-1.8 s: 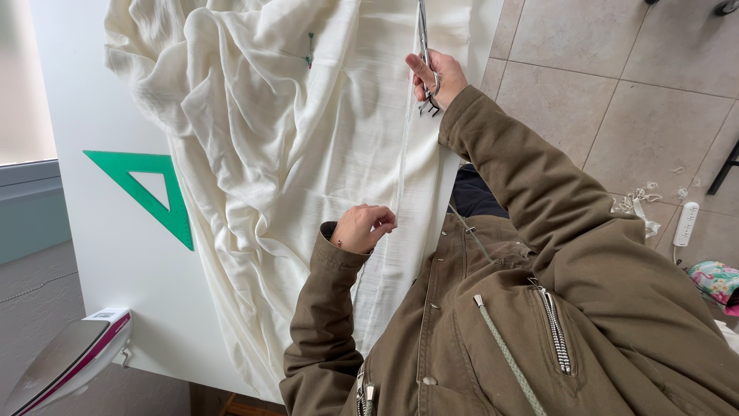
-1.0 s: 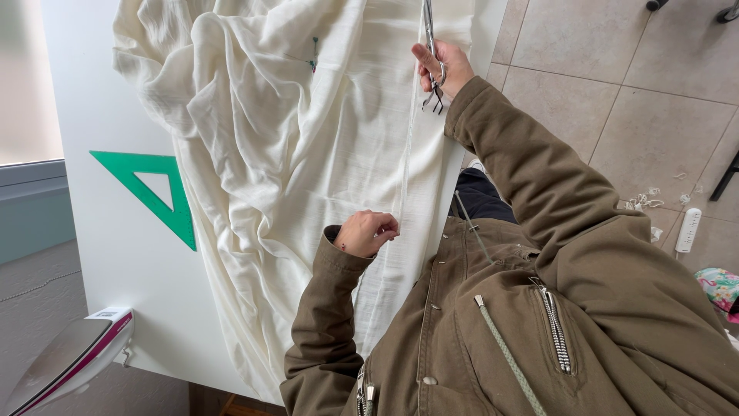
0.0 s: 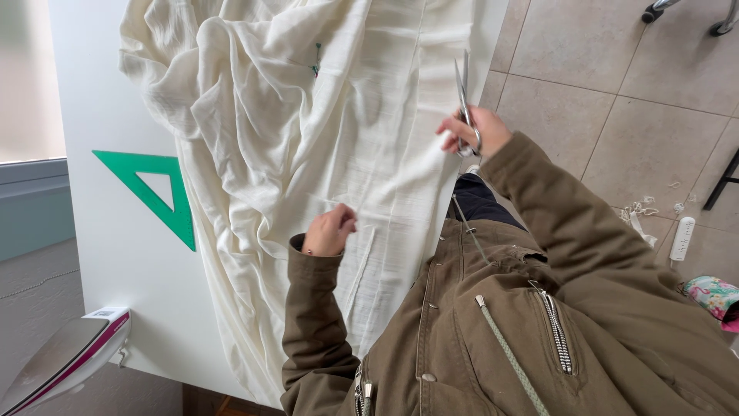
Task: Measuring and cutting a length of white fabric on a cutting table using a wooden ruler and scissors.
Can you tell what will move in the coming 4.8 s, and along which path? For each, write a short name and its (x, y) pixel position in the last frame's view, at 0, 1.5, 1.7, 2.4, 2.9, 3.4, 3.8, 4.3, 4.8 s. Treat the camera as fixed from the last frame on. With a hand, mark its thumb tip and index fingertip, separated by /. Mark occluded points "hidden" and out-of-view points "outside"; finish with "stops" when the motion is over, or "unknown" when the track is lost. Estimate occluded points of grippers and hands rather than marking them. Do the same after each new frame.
metal scissors: (465, 110) outside (470, 10) (449, 16) (445, 17) (447, 7) outside outside outside
long thin strip of white fabric: (364, 266) (364, 266) (364, 266) (426, 41) (425, 47) (426, 50) (426, 51) (418, 67) (487, 101)
left hand: (354, 222)/(352, 217) (421, 50)/(412, 38) (427, 13)/outside (429, 2)/(422, 2) (431, 8)/(425, 6) (432, 11)/(426, 9) (434, 11)/(428, 8) (431, 12)/(426, 7) (439, 137)/(443, 136)
right hand: (448, 118)/(450, 129) outside (460, 17)/(462, 34) (435, 21)/(437, 47) (430, 26)/(438, 46) (433, 13)/(434, 38) (436, 2)/(432, 31) outside outside

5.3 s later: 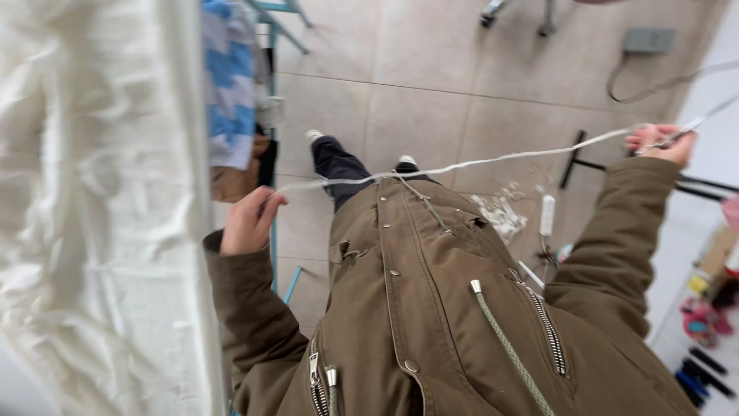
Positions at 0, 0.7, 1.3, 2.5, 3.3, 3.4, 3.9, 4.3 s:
metal scissors: (684, 131) (611, 239) (535, 223) (158, 90) (178, 316) (179, 317) (186, 317) (191, 320)
long thin strip of white fabric: (462, 165) (575, 211) hidden hidden hidden hidden hidden hidden
left hand: (284, 199)/(286, 201) (495, 225)/(498, 216) (420, 276)/(412, 267) (229, 386)/(210, 412) (229, 388)/(211, 415) (235, 360)/(210, 375) (234, 306)/(207, 310) (237, 309)/(208, 306)
right hand: (643, 127)/(653, 122) (599, 243)/(601, 240) (505, 170)/(505, 167) (174, 119)/(145, 76) (192, 323)/(188, 311) (192, 323)/(189, 309) (196, 315)/(191, 307) (203, 319)/(197, 310)

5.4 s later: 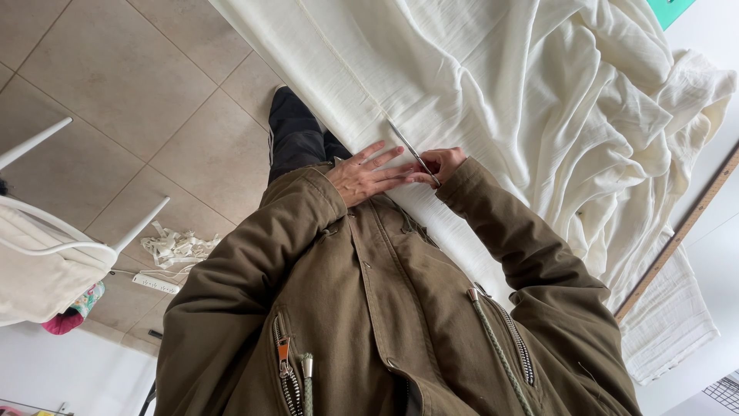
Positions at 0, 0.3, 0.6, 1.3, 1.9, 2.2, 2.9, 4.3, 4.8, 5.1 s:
metal scissors: (415, 154) (412, 150) (411, 150) (409, 146) (406, 143) (408, 146) (405, 142) (397, 133) (401, 138) (444, 169)
left hand: (377, 175)/(413, 179) (374, 175)/(412, 179) (379, 181)/(410, 180) (380, 182)/(410, 181) (381, 184)/(409, 182) (380, 171)/(391, 153) (379, 176)/(391, 159) (381, 177)/(399, 157) (381, 180)/(398, 161) (332, 125)/(343, 99)
right hand: (409, 183)/(422, 174) (405, 181)/(419, 174) (404, 179)/(416, 172) (401, 174)/(416, 171) (398, 169)/(411, 165) (399, 172)/(415, 171) (394, 169)/(411, 166) (389, 162)/(405, 158) (393, 166)/(406, 162) (419, 196)/(435, 192)

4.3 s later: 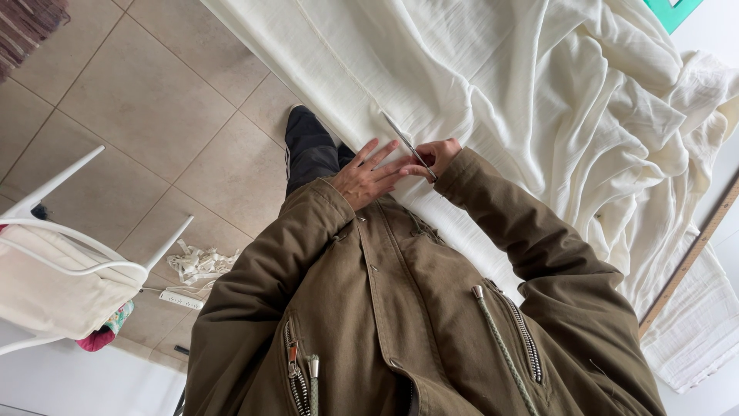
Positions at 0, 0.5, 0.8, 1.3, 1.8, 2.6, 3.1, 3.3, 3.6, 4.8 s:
metal scissors: (410, 147) (415, 151) (458, 179) (273, 88) outside outside outside outside outside outside
left hand: (396, 189)/(413, 169) (397, 192)/(412, 173) (348, 143)/(359, 118) outside outside outside outside outside outside outside
right hand: (403, 174)/(419, 170) (407, 179)/(420, 174) (435, 206)/(450, 201) (240, 100)/(259, 104) outside outside outside outside outside outside

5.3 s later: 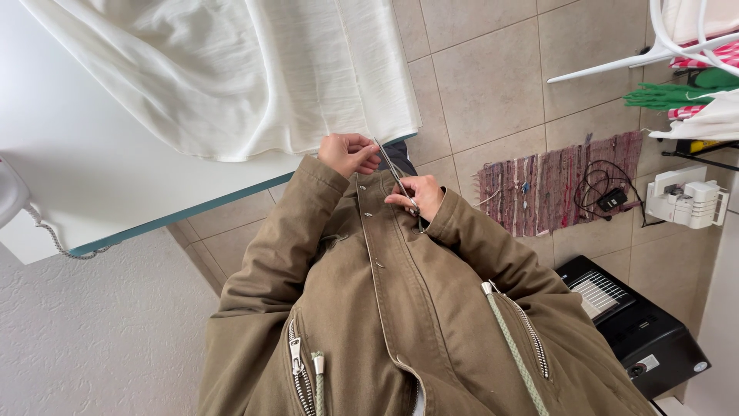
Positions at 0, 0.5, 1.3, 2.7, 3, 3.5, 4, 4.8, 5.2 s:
metal scissors: (397, 178) (394, 172) (391, 160) (381, 128) (379, 117) (375, 105) (371, 93) (364, 76) (361, 68)
thin strip of white fabric: (374, 140) (375, 141) (374, 137) (369, 126) (369, 123) (368, 121) (364, 116) (361, 109) (360, 106)
left hand: (374, 145)/(377, 147) (375, 147)/(377, 151) (374, 151)/(376, 153) (374, 155)/(376, 158) (373, 156)/(375, 158) (372, 160)/(375, 162) (371, 162)/(374, 165) (371, 165)/(373, 169) (372, 167)/(375, 171)
right hand: (387, 199)/(396, 200) (383, 192)/(390, 196) (377, 176)/(385, 182) (369, 141)/(377, 157) (366, 132)/(377, 149) (360, 122)/(376, 139) (355, 109)/(372, 126) (346, 94)/(364, 111) (344, 87)/(363, 102)

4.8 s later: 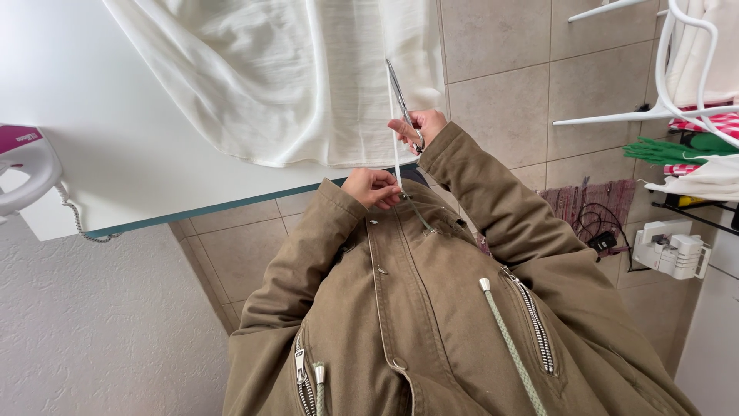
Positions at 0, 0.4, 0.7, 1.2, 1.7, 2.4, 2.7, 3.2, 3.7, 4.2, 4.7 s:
metal scissors: (404, 107) (403, 99) (401, 92) (398, 85) (402, 91) (444, 136) (415, 88) (407, 78) (402, 65) (399, 62) (398, 48)
thin strip of white fabric: (395, 135) (395, 132) (394, 129) (393, 129) (388, 133) (380, 46) stops
left hand: (398, 188)/(399, 192) (399, 190)/(400, 194) (401, 192)/(401, 197) (400, 192)/(399, 197) (384, 190)/(384, 192) (379, 64)/(367, 51) (371, 56)/(363, 53) (382, 55)/(371, 57) (380, 57)/(376, 54) (381, 62)/(378, 61) (381, 65)/(380, 61)
right hand: (387, 121)/(398, 138) (386, 115)/(398, 130) (384, 107)/(395, 122) (382, 98)/(392, 113) (392, 110)/(401, 125) (428, 155)/(436, 145) (402, 98)/(406, 113) (392, 83)/(398, 103) (384, 78)/(397, 89) (382, 76)/(395, 89) (382, 61)/(391, 76)

